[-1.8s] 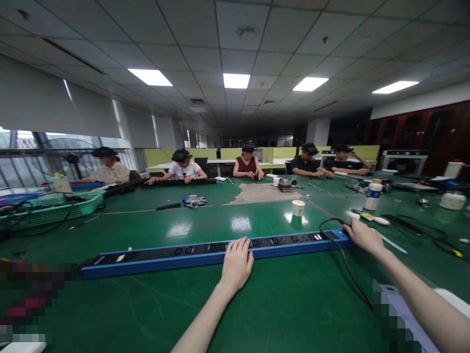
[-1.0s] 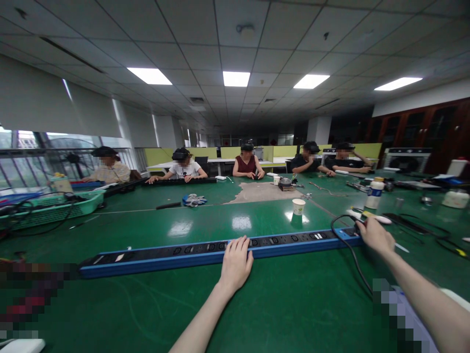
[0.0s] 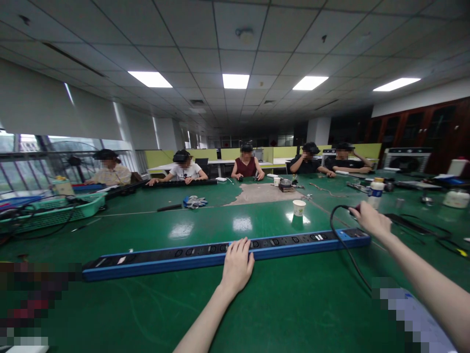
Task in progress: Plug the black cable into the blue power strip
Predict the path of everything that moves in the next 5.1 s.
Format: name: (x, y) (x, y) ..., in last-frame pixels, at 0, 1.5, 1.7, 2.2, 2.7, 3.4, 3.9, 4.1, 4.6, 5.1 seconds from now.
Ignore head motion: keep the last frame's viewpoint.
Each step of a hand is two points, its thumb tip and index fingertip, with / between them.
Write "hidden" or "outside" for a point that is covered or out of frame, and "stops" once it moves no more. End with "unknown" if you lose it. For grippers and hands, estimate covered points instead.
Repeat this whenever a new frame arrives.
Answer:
black power cable with plug: hidden (136, 318) (134, 325) (128, 325) (177, 312) (197, 310) (202, 275) (203, 278) (200, 277) (199, 276)
left hand: (252, 254)/(253, 241) (144, 246)/(137, 250) (143, 248)/(137, 251) (146, 251)/(136, 255) (144, 231)/(139, 227) (155, 253)/(165, 243) (155, 229)/(145, 234) (159, 237)/(149, 243) stops

